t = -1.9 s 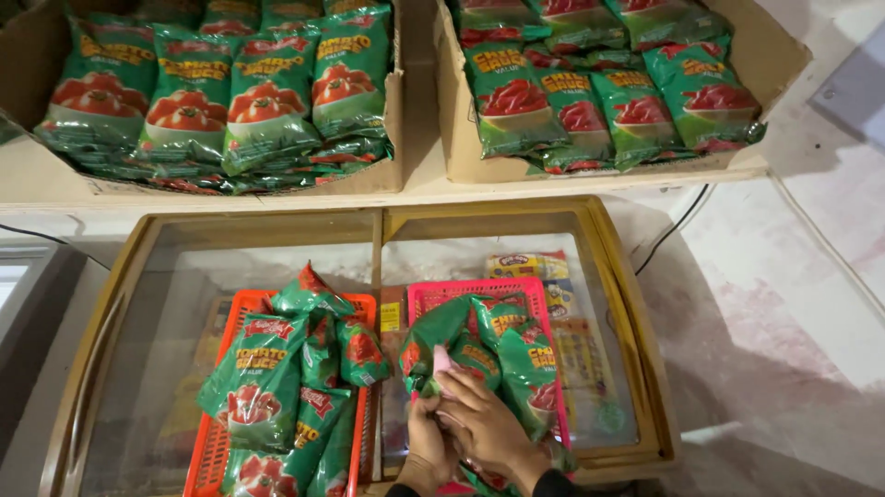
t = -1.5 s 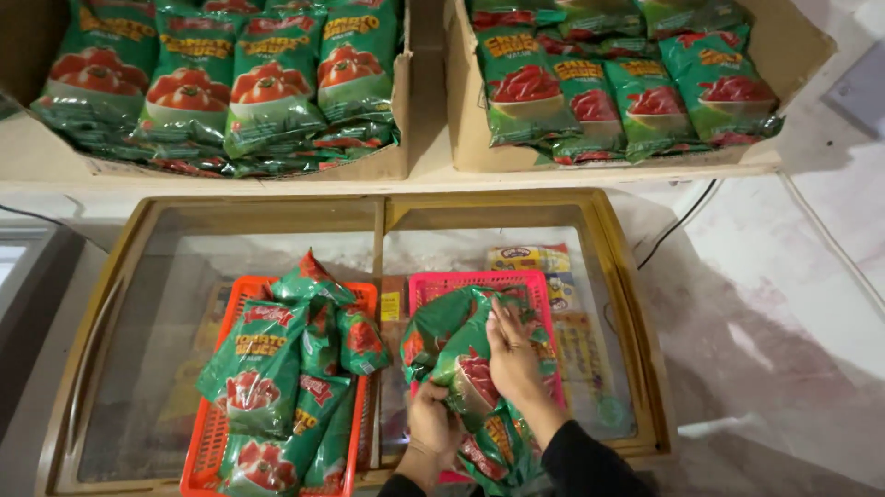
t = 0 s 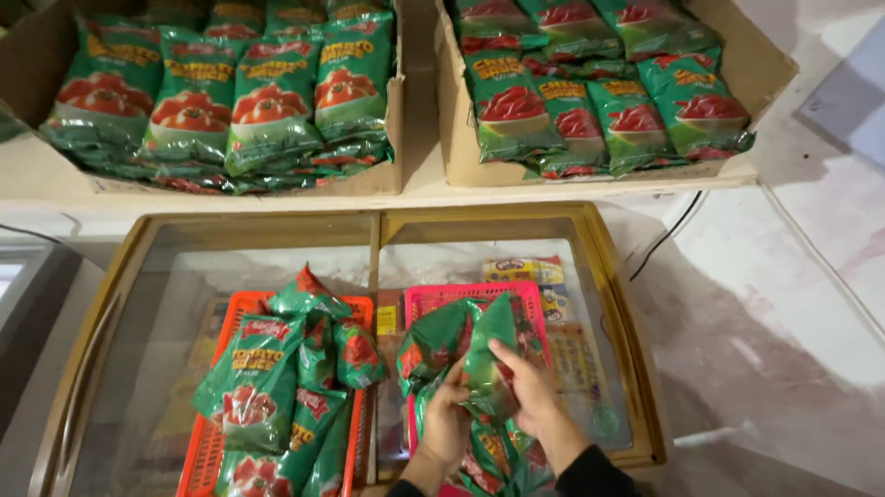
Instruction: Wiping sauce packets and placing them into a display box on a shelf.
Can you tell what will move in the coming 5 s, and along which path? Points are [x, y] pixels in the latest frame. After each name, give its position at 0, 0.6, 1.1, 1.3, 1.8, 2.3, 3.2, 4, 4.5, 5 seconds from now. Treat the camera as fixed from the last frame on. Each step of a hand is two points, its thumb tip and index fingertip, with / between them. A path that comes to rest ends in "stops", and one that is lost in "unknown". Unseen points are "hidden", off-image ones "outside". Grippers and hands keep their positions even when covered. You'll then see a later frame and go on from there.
pink wiping cloth: hidden hidden hidden [520, 341] [491, 308] [456, 316] [504, 335] [481, 379] [484, 365] [468, 363]
green chili sauce packet: [489, 362] [496, 386] [477, 380] [471, 377] [466, 376] [492, 341] [460, 338] [472, 331] [481, 319] [493, 339]
left hand: [462, 394]/[477, 352] [443, 350]/[450, 364] [449, 355]/[478, 367] [453, 376]/[464, 376] [449, 377]/[471, 371] [427, 332]/[468, 334] [409, 334]/[441, 334] [438, 322]/[468, 334] [452, 299]/[468, 318] [473, 304]/[480, 308]
right hand: [495, 346]/[488, 351] [527, 346]/[498, 362] [499, 348]/[516, 353] [497, 343]/[517, 328] [487, 342]/[479, 315] [452, 360]/[447, 336] [476, 351]/[491, 324] [486, 346]/[475, 356] [480, 347]/[523, 292] [499, 323]/[491, 338]

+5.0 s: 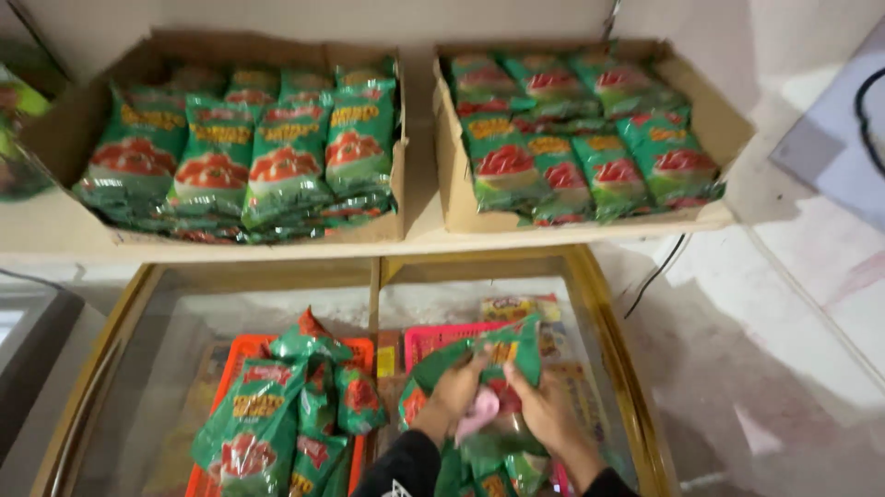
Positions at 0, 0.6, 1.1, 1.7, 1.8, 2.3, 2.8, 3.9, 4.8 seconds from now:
pink wiping cloth: [478, 411] [508, 425] [508, 461] [606, 324] [622, 255] outside outside outside outside
green chili sauce packet: [503, 387] [522, 390] [552, 455] hidden hidden hidden hidden outside outside
left hand: [484, 351]/[490, 353] [514, 374]/[504, 371] [522, 384]/[502, 381] [664, 186]/[615, 213] [694, 100]/[604, 143] outside outside outside outside
right hand: [509, 372]/[502, 386] [545, 390]/[552, 387] [560, 417]/[572, 393] [766, 337]/[721, 239] [882, 253]/[810, 138] outside outside outside outside

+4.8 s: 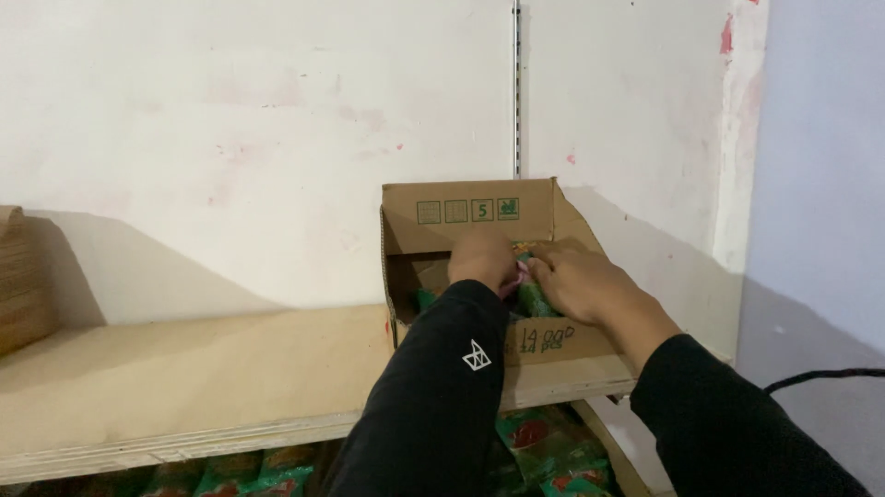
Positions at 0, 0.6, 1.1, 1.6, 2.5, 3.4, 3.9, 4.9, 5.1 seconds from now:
pink wiping cloth: [519, 275] hidden hidden [489, 395] outside outside outside outside outside
green chili sauce packet: [536, 286] [587, 339] [587, 339] [587, 339] [587, 339] hidden hidden hidden hidden
left hand: [501, 282]/[497, 278] [503, 230]/[498, 268] [500, 275]/[487, 291] [435, 464]/[429, 375] outside outside outside outside outside
right hand: [533, 251]/[531, 250] [508, 307]/[502, 228] [523, 298]/[505, 274] [505, 421]/[479, 353] outside outside outside outside outside

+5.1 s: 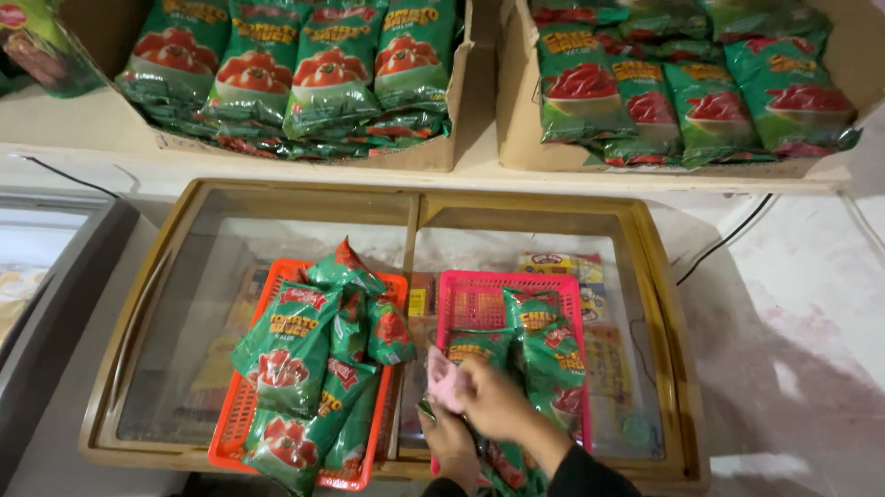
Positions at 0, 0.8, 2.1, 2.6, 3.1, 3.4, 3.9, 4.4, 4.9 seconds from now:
pink wiping cloth: [444, 381] [473, 333] [451, 366] [479, 330] [499, 346] [469, 382] [494, 362] [517, 344] [540, 326]
green chili sauce packet: [473, 367] [473, 384] [480, 373] [470, 388] [464, 371] [479, 369] [487, 353] [502, 403] [471, 381]
left hand: [434, 401]/[439, 394] [431, 398]/[457, 405] [432, 397]/[458, 394] [450, 401]/[443, 390] [443, 393]/[434, 378] [435, 391]/[454, 386] [510, 401]/[518, 364] [434, 363]/[493, 380] [428, 373]/[461, 375]
right hand: [460, 387]/[458, 384] [485, 351]/[487, 354] [441, 398]/[449, 378] [479, 353]/[489, 329] [460, 385]/[476, 353] [472, 419]/[466, 415] [519, 324]/[477, 337] [520, 380]/[510, 383] [535, 341]/[537, 321]

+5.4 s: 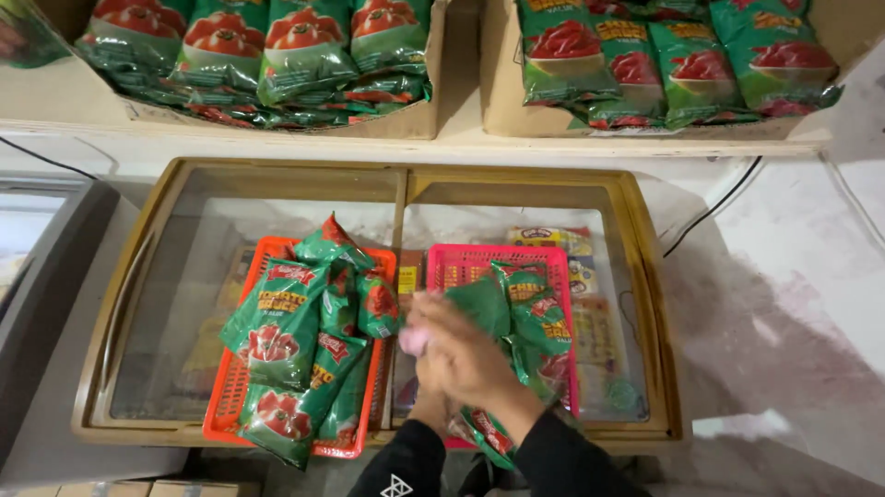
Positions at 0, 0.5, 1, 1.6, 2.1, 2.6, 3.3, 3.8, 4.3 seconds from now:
pink wiping cloth: [415, 338] [441, 314] [477, 311] [485, 311] [479, 332] [459, 373] [478, 381] [510, 375] [557, 359]
green chili sauce packet: [473, 315] [474, 316] [471, 294] [471, 269] [481, 292] [507, 345] [519, 354] [566, 364] [675, 362]
left hand: [448, 351]/[451, 351] [447, 340]/[454, 325] [436, 296]/[465, 305] [430, 282]/[468, 292] [447, 270]/[477, 287] [490, 300]/[464, 299] [500, 319]/[483, 331] [537, 290]/[507, 282] [601, 227]/[561, 234]
right hand: [440, 343]/[411, 318] [451, 322]/[444, 304] [457, 331]/[445, 330] [464, 340]/[458, 306] [491, 332]/[527, 258] [528, 344]/[507, 345] [544, 351]/[526, 354] [615, 385]/[586, 368] [852, 429]/[763, 332]

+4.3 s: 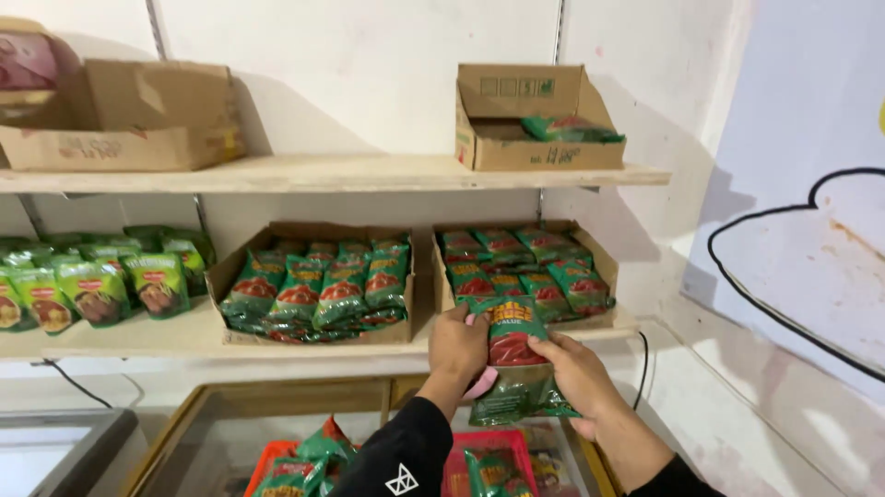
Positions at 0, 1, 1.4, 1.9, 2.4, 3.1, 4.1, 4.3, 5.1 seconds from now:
pink wiping cloth: [481, 382] [496, 200] [494, 139] [480, 127] hidden hidden [442, 111] [439, 113] hidden
green chili sauce packet: [516, 359] [534, 182] [537, 118] [512, 109] [513, 126] [501, 138] [492, 129] [491, 131] [506, 120]
left hand: [483, 317]/[473, 326] [501, 140]/[486, 132] [500, 85]/[494, 73] [487, 80]/[482, 75] [483, 106]/[481, 114] [473, 105]/[470, 113] [473, 104]/[469, 114] [472, 104]/[467, 114] [503, 72]/[502, 87]
right hand: [539, 342]/[533, 337] [552, 148]/[566, 157] [557, 98]/[565, 100] [535, 107]/[538, 92] [533, 115]/[527, 110] [523, 126]/[516, 126] [500, 130]/[512, 141] [499, 117]/[505, 125] [494, 131]/[498, 101]

